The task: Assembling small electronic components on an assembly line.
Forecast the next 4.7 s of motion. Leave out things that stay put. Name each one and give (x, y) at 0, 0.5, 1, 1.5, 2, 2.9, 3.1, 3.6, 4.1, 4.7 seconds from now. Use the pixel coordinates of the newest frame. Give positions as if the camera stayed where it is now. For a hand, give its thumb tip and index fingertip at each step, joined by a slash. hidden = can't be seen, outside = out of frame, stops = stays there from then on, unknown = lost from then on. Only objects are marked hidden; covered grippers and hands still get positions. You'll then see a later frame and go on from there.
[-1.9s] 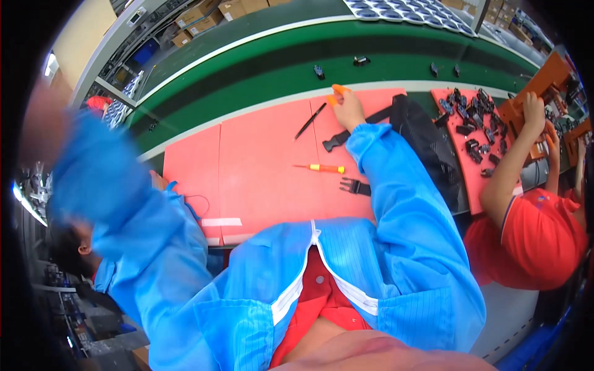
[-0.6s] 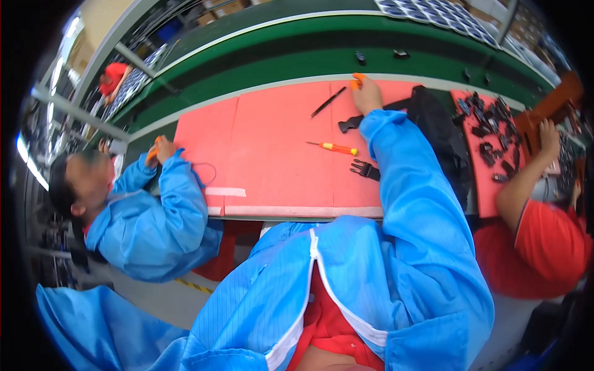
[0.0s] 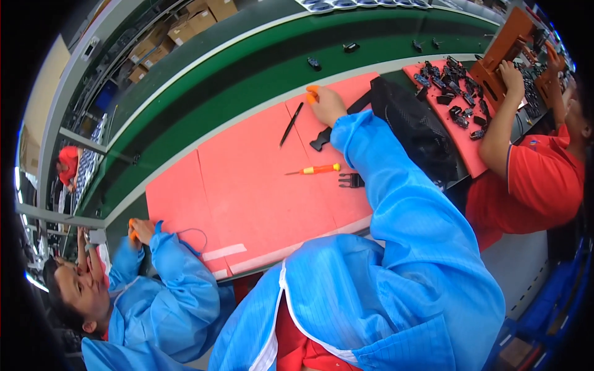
small black module with blue circuit board: (135, 160) (135, 160) (135, 160) (135, 160) (143, 143) (224, 64) (223, 62) (227, 61) (229, 59) (235, 61)
left hand: (140, 224)/(132, 224) (142, 226)/(138, 229) (107, 248)/(95, 240) (232, 91)/(226, 82) (151, 150)/(148, 146) (265, 91)/(258, 79) (265, 85)/(259, 75) (264, 85)/(255, 73) (260, 85)/(249, 71) (258, 86)/(246, 72)
right hand: (312, 97)/(313, 89) (306, 95)/(307, 86) (266, 82)/(267, 75) (274, 87)/(272, 78) (274, 92)/(272, 83) (269, 80)/(266, 75) (263, 81)/(259, 74) (260, 76)/(259, 72) (258, 74)/(256, 64) (250, 75)/(245, 66)

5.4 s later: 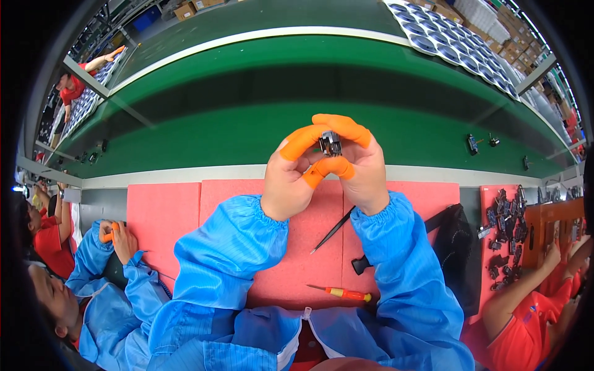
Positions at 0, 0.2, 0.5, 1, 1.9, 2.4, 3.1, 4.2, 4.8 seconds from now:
small black module with blue circuit board: (329, 143) (335, 149) (332, 152) (309, 123) (317, 135) (315, 136) (319, 137) (319, 145) (338, 135)
left hand: (334, 165)/(328, 135) (335, 169)/(331, 137) (332, 170)/(328, 138) (305, 131)/(300, 107) (325, 146)/(318, 122) (326, 146)/(318, 121) (325, 147)/(325, 128) (312, 142)/(321, 129) (315, 137)/(315, 126)
right hand: (327, 164)/(330, 120) (328, 169)/(332, 126) (321, 172)/(326, 126) (322, 146)/(327, 130) (336, 133)/(337, 120) (330, 138)/(331, 130) (335, 136)/(330, 122) (337, 138)/(330, 128) (350, 129)/(347, 119)

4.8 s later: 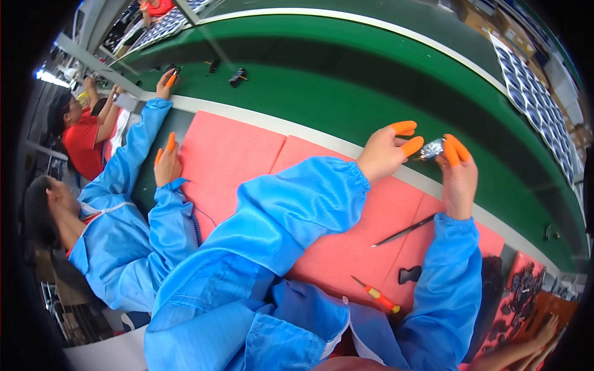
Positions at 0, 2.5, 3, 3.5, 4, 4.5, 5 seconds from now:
small black module with blue circuit board: (432, 148) hidden hidden (476, 165) (502, 181) stops
small black module with blue circuit board: (239, 78) hidden hidden hidden (323, 66) (442, 158) (434, 147)

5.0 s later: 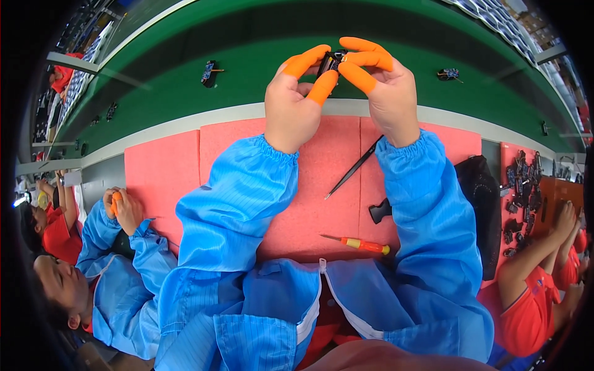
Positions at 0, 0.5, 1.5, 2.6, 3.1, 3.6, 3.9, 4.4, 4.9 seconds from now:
small black module with blue circuit board: (332, 64) (335, 62) (334, 63) (321, 59) (339, 77) (337, 74) (331, 67) (334, 72) (324, 81)
right hand: (347, 68)/(347, 54) (351, 65)/(351, 51) (352, 65)/(349, 43) (343, 66)/(344, 46) (347, 66)/(345, 54) (347, 68)/(345, 54) (340, 73)/(341, 57) (338, 74)/(342, 47) (339, 70)/(333, 51)

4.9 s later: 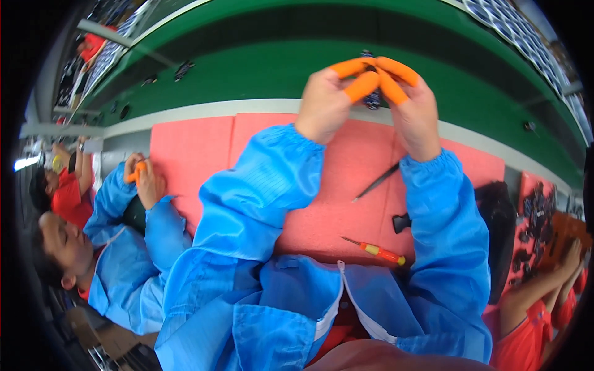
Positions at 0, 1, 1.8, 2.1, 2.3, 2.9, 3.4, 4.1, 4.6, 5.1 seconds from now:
small black module with blue circuit board: (371, 88) (338, 59) stops
small black module with blue circuit board: (183, 70) (247, 43) (379, 73) (380, 70) (382, 68) (384, 67) (379, 68) (382, 75) (383, 70) (379, 73)
left hand: (374, 77)/(375, 63) (245, 52)/(239, 40) (373, 88)/(372, 61) (369, 86)/(370, 57) (369, 86)/(369, 56) (372, 87)/(373, 56) (373, 88)/(371, 56) (381, 88)/(377, 67) stops
right hand: (385, 79)/(381, 60) (373, 86)/(375, 67) (385, 82)/(386, 70) (387, 79)/(389, 66) (385, 80)/(387, 67) (387, 79)/(396, 57) (383, 79)/(396, 56) (393, 76)/(397, 58) stops

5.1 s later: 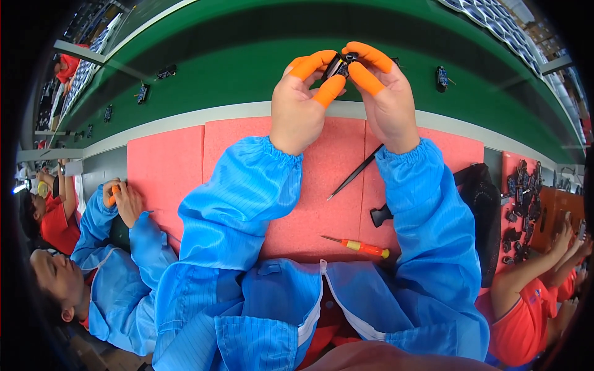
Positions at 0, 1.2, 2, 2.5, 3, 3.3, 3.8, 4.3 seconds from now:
small black module with blue circuit board: (338, 68) (301, 89) hidden hidden hidden hidden hidden hidden
small black module with blue circuit board: (166, 71) (217, 44) (347, 55) (353, 58) (351, 62) (310, 60) (342, 76) (331, 74)
left hand: (342, 82)/(337, 59) (216, 60)/(210, 46) (342, 82)/(338, 55) (342, 83)/(338, 55) (339, 84)/(335, 58) (309, 63)/(292, 30) (340, 77)/(324, 44) (341, 78)/(338, 55)
right hand: (356, 68)/(355, 53) (339, 79)/(343, 57) (350, 70)/(357, 57) (346, 72)/(353, 56) (346, 68)/(347, 49) (328, 89)/(324, 73) (351, 69)/(351, 54) (354, 70)/(353, 57)

